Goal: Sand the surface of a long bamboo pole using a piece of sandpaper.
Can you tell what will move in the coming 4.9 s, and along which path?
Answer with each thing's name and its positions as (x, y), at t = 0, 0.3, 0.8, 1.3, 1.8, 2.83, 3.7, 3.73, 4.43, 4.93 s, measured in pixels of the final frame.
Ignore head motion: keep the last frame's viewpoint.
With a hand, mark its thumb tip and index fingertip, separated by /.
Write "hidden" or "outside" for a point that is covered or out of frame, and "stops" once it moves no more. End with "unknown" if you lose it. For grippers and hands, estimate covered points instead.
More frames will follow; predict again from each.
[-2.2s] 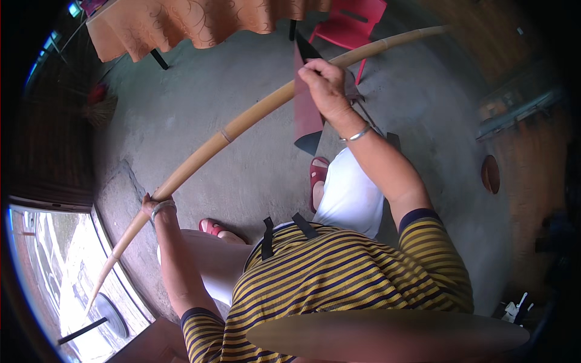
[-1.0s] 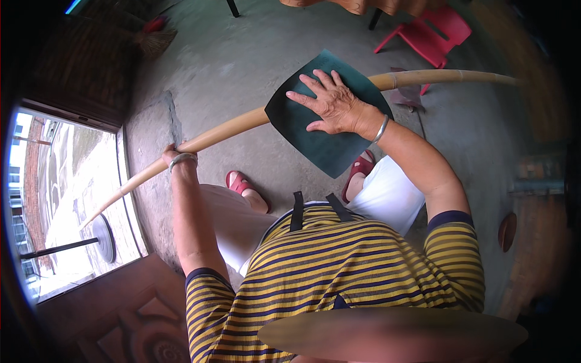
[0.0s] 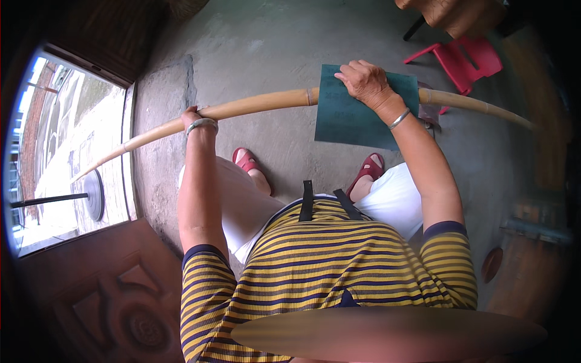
long bamboo pole: (295, 98) (298, 89) (293, 93) (249, 100) (279, 99) (330, 93) (297, 94) (296, 94) (288, 94) (300, 103)
green-backed sandpaper sheet: (365, 106) (363, 112) (436, 95) (386, 94) (345, 92) (456, 107) (373, 90) (372, 90) (374, 88) (422, 101)
left hand: (196, 105)/(198, 108) (195, 99)/(196, 106) (173, 109)/(176, 111) (205, 97)/(208, 102) (193, 103)/(197, 105) (189, 100)/(193, 101) (187, 102)/(191, 104) (186, 103)/(190, 105) (190, 102)/(195, 104) (204, 108)/(207, 111)
right hand: (340, 75)/(352, 70) (338, 103)/(342, 78) (413, 94)/(420, 83) (358, 93)/(364, 80) (314, 96)/(313, 90) (427, 103)/(429, 92) (347, 97)/(344, 85) (350, 96)/(347, 85) (343, 93)/(342, 85) (391, 100)/(391, 91)

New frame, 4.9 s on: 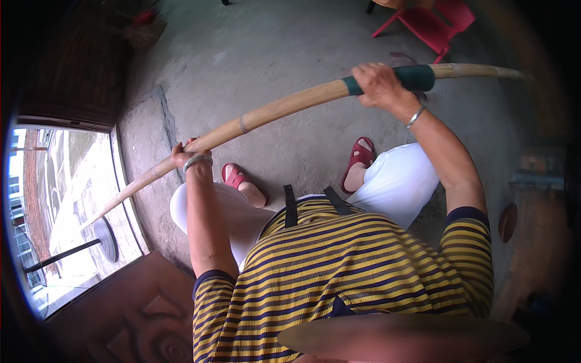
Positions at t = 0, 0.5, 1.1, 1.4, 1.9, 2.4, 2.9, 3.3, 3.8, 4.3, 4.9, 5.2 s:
long bamboo pole: (271, 112) (271, 110) (261, 113) (267, 113) (243, 125) (267, 115) stops
green-backed sandpaper sheet: (390, 80) (392, 77) (341, 92) (350, 86) (315, 99) (389, 81) (386, 81) (385, 93) (382, 89) (380, 89) (362, 94) (356, 99)
right hand: (357, 86)/(354, 78) (352, 87)/(351, 78) (309, 112)/(290, 91) (338, 94)/(333, 86) (306, 104)/(301, 97) (354, 93)/(348, 83) (352, 77)/(356, 64) (379, 82)/(379, 69) (374, 63)/(378, 61) (400, 77)/(413, 64) (397, 63)/(406, 47) (389, 62)/(390, 58)

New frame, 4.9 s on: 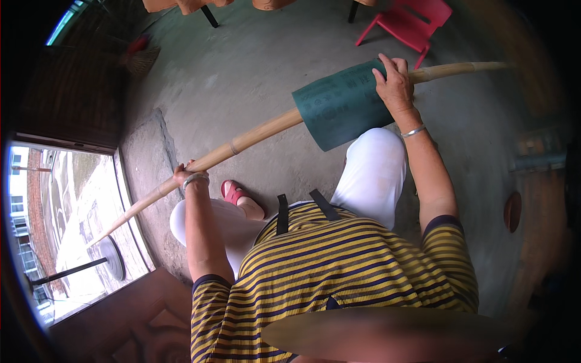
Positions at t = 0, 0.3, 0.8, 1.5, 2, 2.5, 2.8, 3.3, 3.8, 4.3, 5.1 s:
long bamboo pole: (263, 132) (262, 134) (264, 136) (253, 139) (253, 141) (237, 151) (264, 139) (262, 140) (261, 140) (251, 147) (239, 151)
green-backed sandpaper sheet: (345, 104) (341, 110) (340, 119) (332, 117) (351, 119) (283, 135) (358, 100) (340, 105) (333, 108) (306, 122) (326, 115)
left hand: (181, 163)/(185, 163) (183, 164)/(188, 165) (187, 163)/(190, 167) (185, 164)/(189, 167) (198, 159)/(203, 160) (195, 159)/(199, 162) (190, 164)/(193, 166) (190, 165)/(193, 167) (190, 164)/(194, 165) (193, 163)/(195, 165) (203, 156)/(210, 158)
right hand: (376, 70)/(382, 54) (369, 70)/(369, 66) (349, 102)/(342, 85) (335, 103)/(337, 91) (347, 104)/(336, 87) (277, 145)/(269, 121) (345, 108)/(342, 95) (330, 108)/(325, 104) (311, 113)/(308, 113) (286, 130)/(282, 128) (310, 120)/(300, 114)

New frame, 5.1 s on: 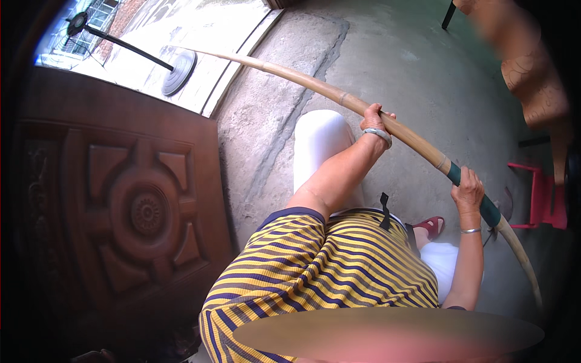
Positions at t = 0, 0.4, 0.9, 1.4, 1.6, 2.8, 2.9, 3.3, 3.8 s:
long bamboo pole: (404, 133) (411, 143) (414, 154) (418, 155) (416, 154) (397, 143) (408, 150) (416, 153) (416, 156)
green-backed sandpaper sheet: (474, 194) (472, 196) (493, 229) (502, 238) (469, 201) (449, 182) (470, 200) (488, 220) (490, 222)
left hand: (378, 102)/(378, 108) (373, 103)/(372, 110) (370, 105)/(370, 112) (367, 102)/(368, 109) (369, 103)/(369, 109) (368, 105)/(369, 112) (366, 103)/(367, 110) (366, 102)/(366, 108) (361, 100)/(363, 107)
right hand: (462, 182)/(464, 172) (457, 184)/(459, 177) (480, 216)/(486, 210) (491, 227)/(497, 221) (454, 192)/(458, 185) (441, 181)/(445, 173) (454, 196)/(461, 185) (478, 223)/(487, 208) (483, 220)/(489, 213)

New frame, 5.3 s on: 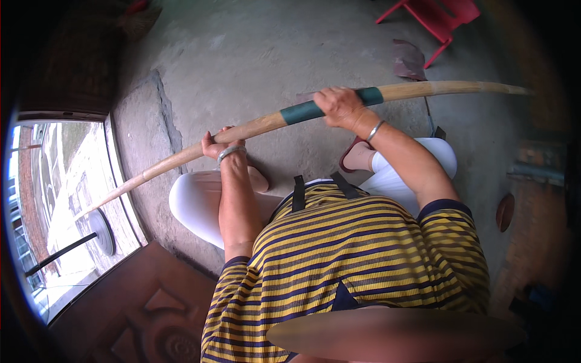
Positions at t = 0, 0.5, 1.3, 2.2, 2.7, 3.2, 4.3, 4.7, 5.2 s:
long bamboo pole: (270, 123) (256, 130) (271, 116) (279, 113) (281, 117) (264, 122) (268, 123) (273, 125) (263, 123)
green-backed sandpaper sheet: (332, 103) (315, 112) (339, 97) (394, 88) (380, 94) (351, 100) (381, 95) (363, 107) (360, 103)
left hand: (207, 132)/(214, 134) (209, 132)/(214, 135) (204, 131)/(212, 130) (206, 130)/(215, 131) (218, 125)/(225, 128) (229, 119)/(236, 120) (212, 130)/(218, 132) (211, 130)/(216, 133) (211, 124)/(216, 128)
right hand: (332, 105)/(330, 98) (316, 112)/(312, 107) (333, 102)/(330, 95) (379, 94)/(378, 84) (369, 96)/(368, 89) (347, 102)/(343, 95) (374, 99)/(373, 90) (360, 109)/(358, 99) (355, 106)/(352, 98)

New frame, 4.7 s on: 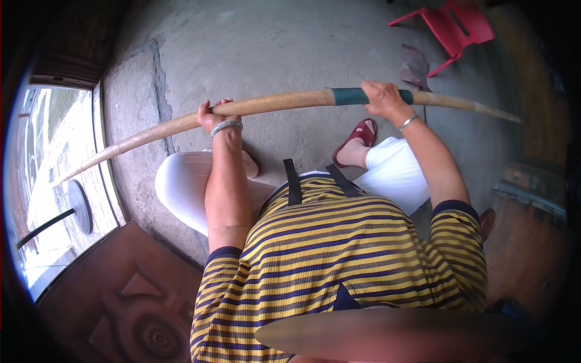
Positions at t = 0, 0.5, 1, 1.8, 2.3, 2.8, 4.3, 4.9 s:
long bamboo pole: (277, 102) (267, 97) (254, 98) (254, 101) (237, 116) (246, 124) (259, 86) (251, 95)
green-backed sandpaper sheet: (373, 96) (372, 92) (373, 93) (349, 103) (343, 110) (341, 113) (356, 80) (317, 86)
left hand: (209, 98)/(214, 103) (210, 92)/(214, 96) (223, 92)/(229, 94) (150, 180)/(151, 173) (223, 194)/(225, 190) (226, 213)/(229, 210) (233, 95)/(237, 69) (236, 104)/(237, 96)
right hand: (370, 99)/(369, 88) (366, 94)/(365, 85) (365, 94)/(366, 86) (344, 101)/(344, 87) (345, 110)/(344, 96) (343, 111)/(339, 99) (354, 86)/(352, 73) (315, 90)/(311, 83)

